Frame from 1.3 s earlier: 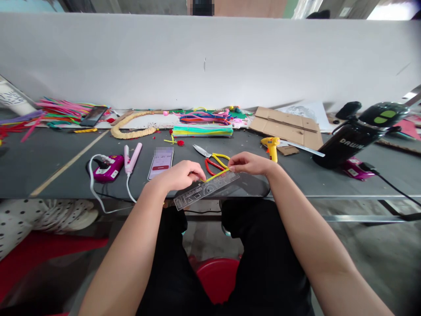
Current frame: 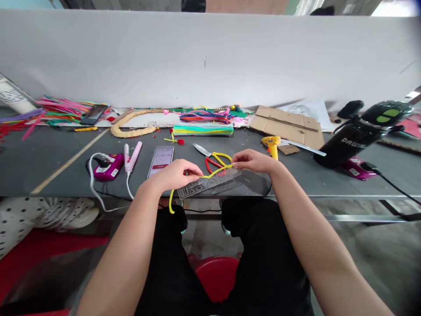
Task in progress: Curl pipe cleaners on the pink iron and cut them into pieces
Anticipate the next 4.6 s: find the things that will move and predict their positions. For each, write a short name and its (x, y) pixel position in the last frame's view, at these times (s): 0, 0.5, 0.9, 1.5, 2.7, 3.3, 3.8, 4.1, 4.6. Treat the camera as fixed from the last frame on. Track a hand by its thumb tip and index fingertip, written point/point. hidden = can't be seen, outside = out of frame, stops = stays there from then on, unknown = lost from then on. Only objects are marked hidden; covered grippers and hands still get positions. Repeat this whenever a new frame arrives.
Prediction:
yellow pipe cleaner: (203, 176) (203, 177) (204, 181) (207, 197) (142, 129) (187, 157) (198, 170) (198, 170) (204, 168)
clear plastic stencil ruler: (209, 184) (209, 184) (208, 187) (210, 209) (211, 132) hidden hidden hidden hidden
left hand: (200, 179)/(203, 177) (199, 178)/(204, 177) (196, 178)/(202, 182) (199, 190)/(206, 199) (147, 132)/(146, 135) (193, 143)/(194, 149) (208, 147)/(209, 150) (208, 145)/(207, 146) (205, 139)/(203, 141)
right hand: (233, 167)/(236, 169) (233, 167)/(236, 169) (233, 169)/(234, 171) (233, 177)/(233, 180) (231, 134)/(231, 136) (206, 140)/(197, 124) (213, 142)/(211, 144) (213, 142)/(210, 142) (205, 144)/(202, 144)

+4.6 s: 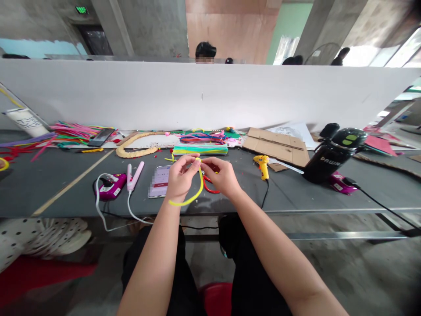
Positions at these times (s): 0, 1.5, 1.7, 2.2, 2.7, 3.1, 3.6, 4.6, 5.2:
yellow pipe cleaner: (201, 186) (196, 178) (196, 177) (203, 188) (202, 187) (206, 185) (196, 194) (185, 206) (182, 207)
left hand: (201, 162)/(200, 162) (195, 164)/(194, 160) (195, 163)/(193, 160) (197, 168)/(199, 163) (200, 169)/(203, 163) (204, 172)/(205, 161) (204, 178)/(212, 165) (203, 180)/(212, 177) (207, 185)/(207, 172)
right hand: (201, 165)/(199, 165) (203, 192)/(198, 184) (205, 185)/(203, 183) (203, 180)/(199, 178) (200, 176)/(200, 177) (202, 174)/(204, 180) (203, 177)/(210, 183) (208, 180)/(207, 182) (208, 188)/(205, 184)

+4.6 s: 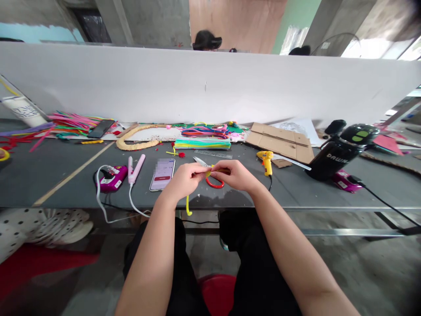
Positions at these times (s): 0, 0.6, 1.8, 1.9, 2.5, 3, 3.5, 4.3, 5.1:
yellow pipe cleaner: (188, 200) (184, 201) (192, 194) (192, 194) (184, 204) (201, 169) (197, 170) (209, 168) (201, 170)
left hand: (207, 174)/(216, 171) (210, 179)/(211, 166) (208, 165)/(206, 172) (208, 165)/(205, 172) (208, 170)/(205, 177) (211, 170)/(213, 168) (208, 169)/(212, 170) (210, 167)/(207, 173) (210, 170)/(208, 176)
right hand: (212, 174)/(211, 176) (212, 182)/(208, 178) (209, 170)/(209, 167) (210, 169)/(209, 167) (209, 172)/(209, 177) (210, 166)/(216, 174) (211, 166)/(214, 173) (213, 166)/(215, 173) (212, 171)/(212, 176)

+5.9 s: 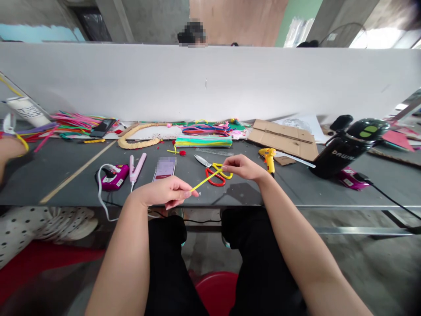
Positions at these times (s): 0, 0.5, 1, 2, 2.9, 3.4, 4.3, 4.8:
yellow pipe cleaner: (203, 182) (199, 175) (194, 156) (200, 142) (184, 137) stops
left hand: (192, 196)/(198, 199) (185, 187)/(187, 190) (175, 152)/(175, 156) (212, 156)/(214, 155) (198, 153)/(198, 158) (194, 151)/(195, 154) (191, 148)/(193, 153) (197, 152)/(197, 160)
right hand: (222, 169)/(224, 173) (225, 164)/(226, 169) (221, 161)/(222, 166) (210, 153)/(211, 159) (199, 163)/(200, 171) (197, 165)/(197, 172) (198, 175)/(198, 171) (207, 175)/(206, 169)

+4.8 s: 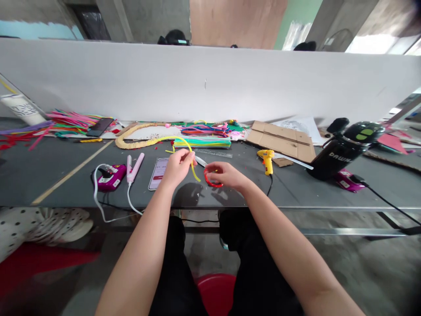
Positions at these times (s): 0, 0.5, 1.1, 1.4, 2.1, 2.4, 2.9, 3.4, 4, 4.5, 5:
yellow pipe cleaner: (181, 140) (215, 149) (217, 155) (215, 161) (210, 161) (205, 160) (210, 168) (214, 164) (207, 162) (209, 168) (211, 165)
left hand: (196, 153)/(196, 161) (214, 169)/(212, 175) (217, 172)/(213, 178) (213, 169)/(211, 174) (208, 159)/(208, 164) (204, 159)/(205, 162) (208, 172)/(208, 175) (214, 171)/(212, 176) (208, 160)/(207, 164) (205, 171)/(208, 174) (210, 165)/(210, 170)
right hand: (206, 176)/(205, 170) (213, 159)/(214, 164) (216, 158)/(219, 164) (216, 161)/(212, 152) (211, 161)/(209, 163) (206, 165)/(203, 170) (212, 174)/(209, 176) (215, 167)/(215, 167) (209, 167)/(210, 170) (212, 171)/(210, 174) (213, 166)/(213, 172)

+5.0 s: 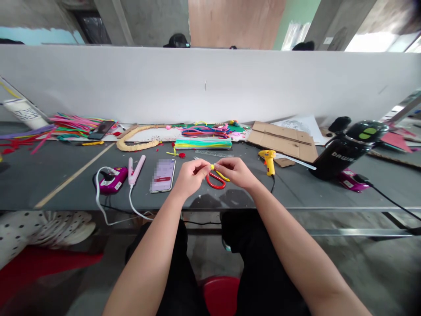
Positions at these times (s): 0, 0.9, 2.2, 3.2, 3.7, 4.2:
left hand: (212, 167)/(211, 171) (209, 176)/(211, 179) (213, 171)/(213, 173) (219, 179)/(220, 181) (211, 162)/(209, 165) (207, 165)/(206, 167)

